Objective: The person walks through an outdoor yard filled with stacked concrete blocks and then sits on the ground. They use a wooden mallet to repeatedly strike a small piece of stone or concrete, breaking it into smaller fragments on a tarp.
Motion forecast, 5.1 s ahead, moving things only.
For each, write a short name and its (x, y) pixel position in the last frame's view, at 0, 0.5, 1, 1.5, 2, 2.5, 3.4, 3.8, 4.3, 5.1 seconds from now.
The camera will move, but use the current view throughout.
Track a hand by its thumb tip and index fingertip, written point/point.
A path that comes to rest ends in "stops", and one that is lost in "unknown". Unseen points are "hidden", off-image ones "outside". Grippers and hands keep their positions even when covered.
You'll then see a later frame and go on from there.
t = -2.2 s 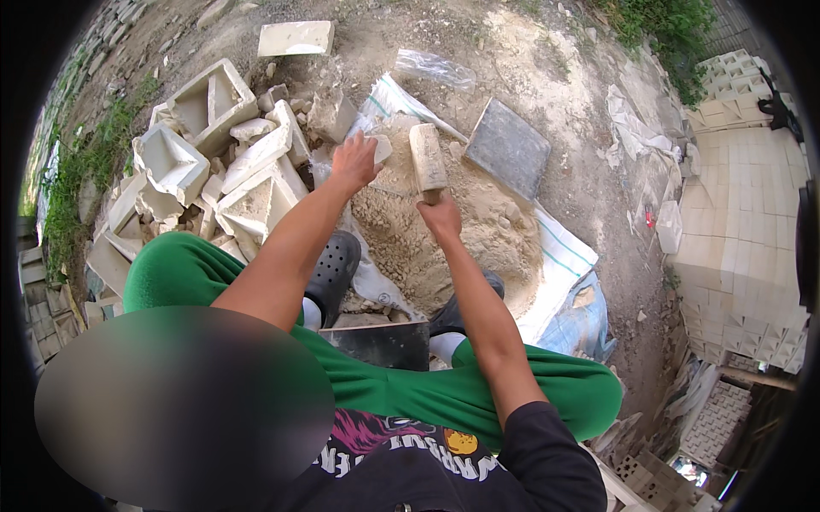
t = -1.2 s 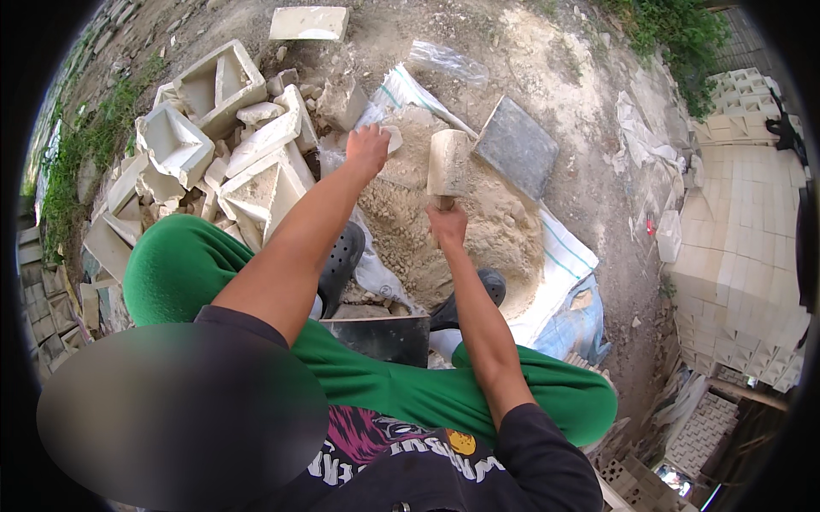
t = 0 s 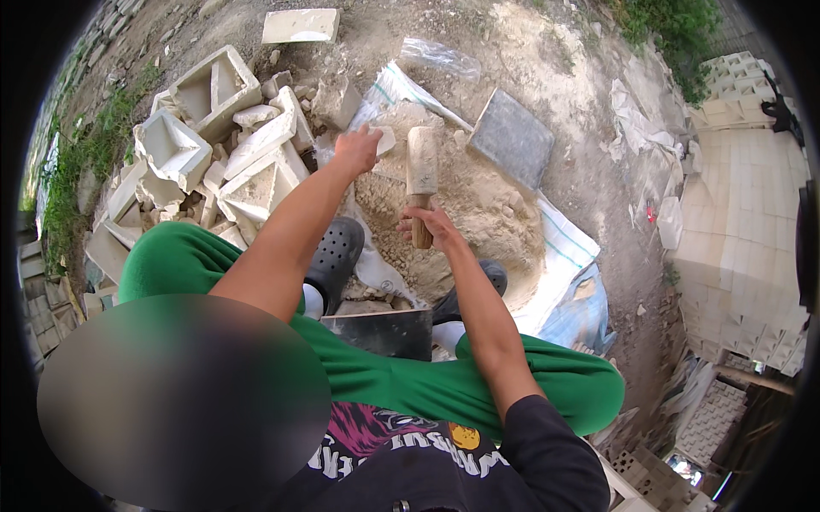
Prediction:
wooden mallet: (422, 173) (439, 161) (428, 169) (439, 163) (436, 169) (429, 168) (427, 181) (471, 167) (438, 164) (432, 135)
right hand: (406, 206)/(410, 209) (424, 195)/(442, 190) (419, 204)/(437, 198) (423, 196)/(440, 192) (422, 201)/(439, 198) (424, 206)/(440, 202) (425, 214)/(448, 212) (443, 190)/(455, 191) (426, 197)/(438, 196) (418, 170)/(438, 169)

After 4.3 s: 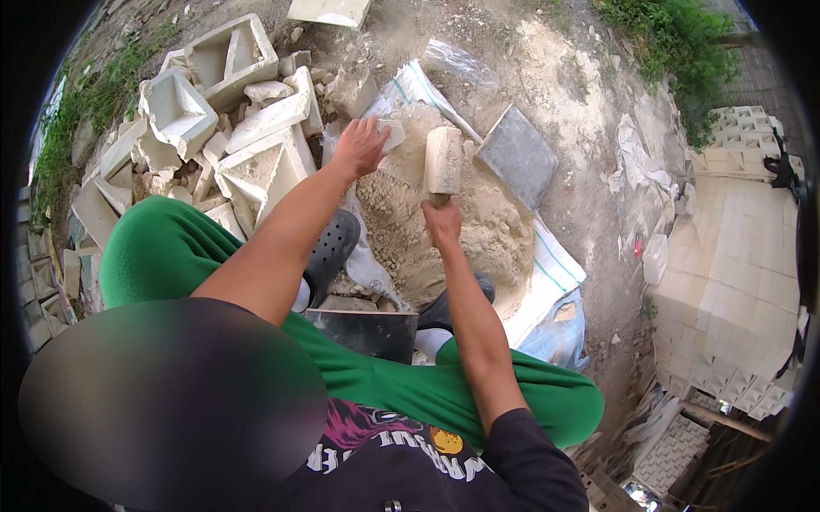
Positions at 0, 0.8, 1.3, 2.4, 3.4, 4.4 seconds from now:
wooden mallet: (442, 169) (442, 139) (429, 146) (436, 158) (421, 152) (405, 160)
white concrete fragment: (391, 133) (383, 140) (386, 141) (362, 155) (353, 159) (352, 156)
left hand: (383, 156)/(388, 129) (380, 161)/(381, 139) (381, 162)/(383, 139) (365, 175)/(355, 150) (348, 180)/(349, 151) (348, 176)/(350, 157)
right hand: (425, 200)/(437, 201) (423, 172)/(442, 174) (419, 185)/(428, 191) (422, 193)/(434, 197) (410, 187)/(426, 189) (401, 196)/(415, 195)

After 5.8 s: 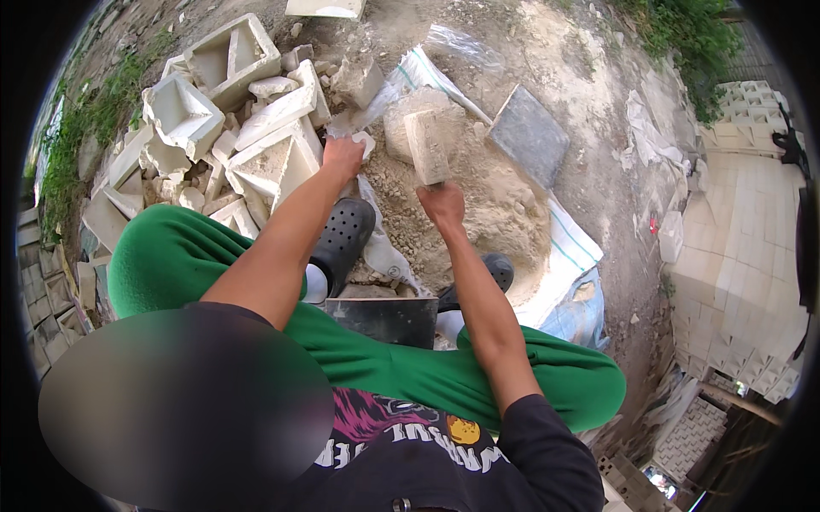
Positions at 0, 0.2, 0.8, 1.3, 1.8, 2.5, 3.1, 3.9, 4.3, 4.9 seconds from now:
wooden mallet: (428, 154) (436, 147) (438, 139) (442, 130) (434, 128) (434, 128) (428, 132) (475, 171) (521, 187) (502, 181)
left hand: (353, 161)/(360, 146) (351, 156)/(359, 144) (349, 152)/(358, 140) (350, 155)/(357, 142) (349, 154)/(357, 141) (351, 154)/(357, 141) (353, 156)/(358, 141) (428, 157)/(427, 125) (433, 147)/(427, 113) (440, 158)/(441, 122)
right hand: (421, 189)/(434, 187) (424, 184)/(437, 184) (430, 177)/(441, 181) (432, 170)/(446, 173) (424, 163)/(440, 165) (422, 165)/(436, 166) (430, 174)/(443, 181) (450, 194)/(451, 201) (490, 192)/(487, 198) (474, 199)/(471, 206)

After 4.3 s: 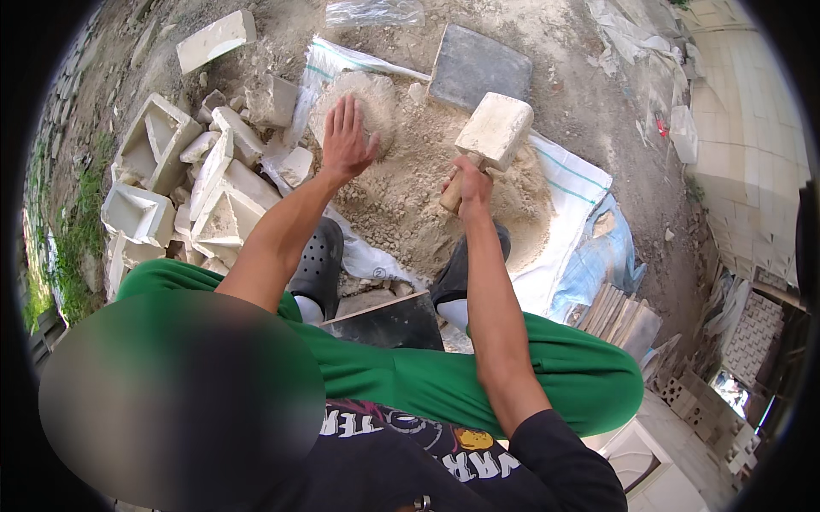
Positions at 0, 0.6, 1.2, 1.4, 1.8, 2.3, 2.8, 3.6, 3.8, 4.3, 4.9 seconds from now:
wooden mallet: (488, 141) (465, 141) (461, 152) stops
left hand: (378, 133)/(358, 101) (390, 142)/(376, 104) (408, 166)/(405, 126) (391, 120)/(372, 87) (404, 183)/(401, 138) (409, 179)/(405, 139) (421, 167)/(424, 130) (417, 137)/(400, 101) (432, 146)/(421, 118) (426, 124)/(421, 122) (371, 113)/(367, 110)
right hand: (454, 159)/(455, 165) (439, 173)/(441, 180) (441, 185)/(445, 192) stops

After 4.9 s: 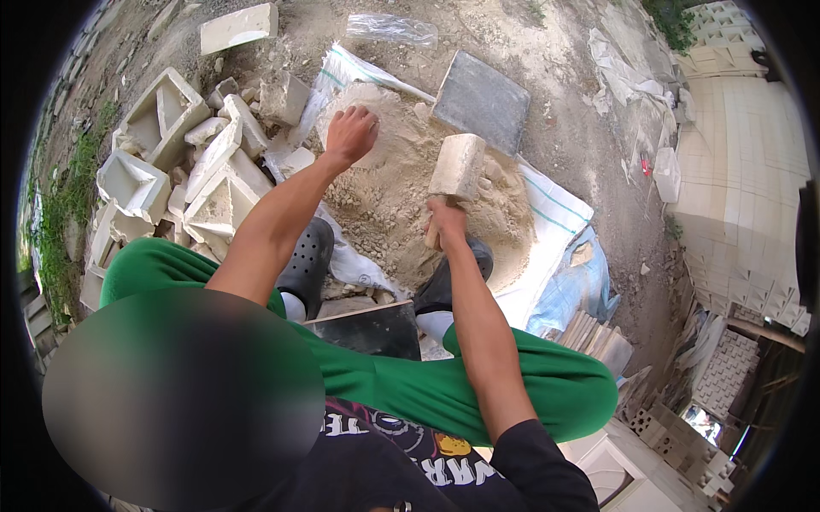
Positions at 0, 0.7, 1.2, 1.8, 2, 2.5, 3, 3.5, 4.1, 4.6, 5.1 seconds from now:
wooden mallet: (455, 175) (391, 148) (394, 137) (411, 137) (400, 145) (397, 147) (401, 146) (406, 141) (403, 141) stops
left hand: (377, 126)/(373, 122) (347, 142)/(339, 117) (349, 159)/(341, 116) (348, 162)/(342, 115) unknown
right hand: (430, 203)/(434, 211) (386, 184)/(401, 183) (388, 177)/(401, 178) (392, 178)/(405, 178) (394, 184)/(409, 183) (393, 188)/(407, 189) (391, 188)/(407, 189) (394, 183)/(406, 182) stops

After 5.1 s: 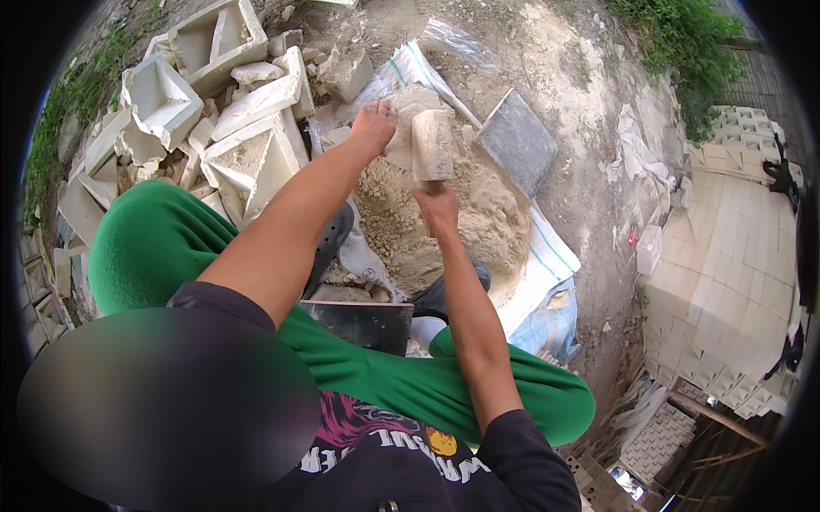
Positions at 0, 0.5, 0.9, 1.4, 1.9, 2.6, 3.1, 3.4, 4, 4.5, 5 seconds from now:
wooden mallet: (433, 154) (431, 147) (424, 151) (436, 158) (416, 145) (416, 136) (459, 172) (502, 204) (505, 212) (495, 216) (499, 214)
left hand: (379, 154)/(391, 108) (377, 155)/(387, 107) (378, 155)/(389, 110) (379, 155)/(387, 111) (379, 154)/(376, 106) (375, 154)/(363, 103) (401, 153)/(395, 104) (439, 182)/(443, 145) (451, 200)/(461, 177) (454, 133)/(457, 115) (459, 136)/(465, 123)
right hand: (416, 188)/(427, 191) (414, 186)/(424, 188) (412, 191)/(420, 194) (414, 193)/(422, 197) (404, 184)/(415, 181) (408, 180)/(417, 179) (434, 202)/(441, 204) (467, 211)/(463, 218) (474, 222)/(472, 230) (466, 227)/(463, 235) (470, 225)/(466, 234)

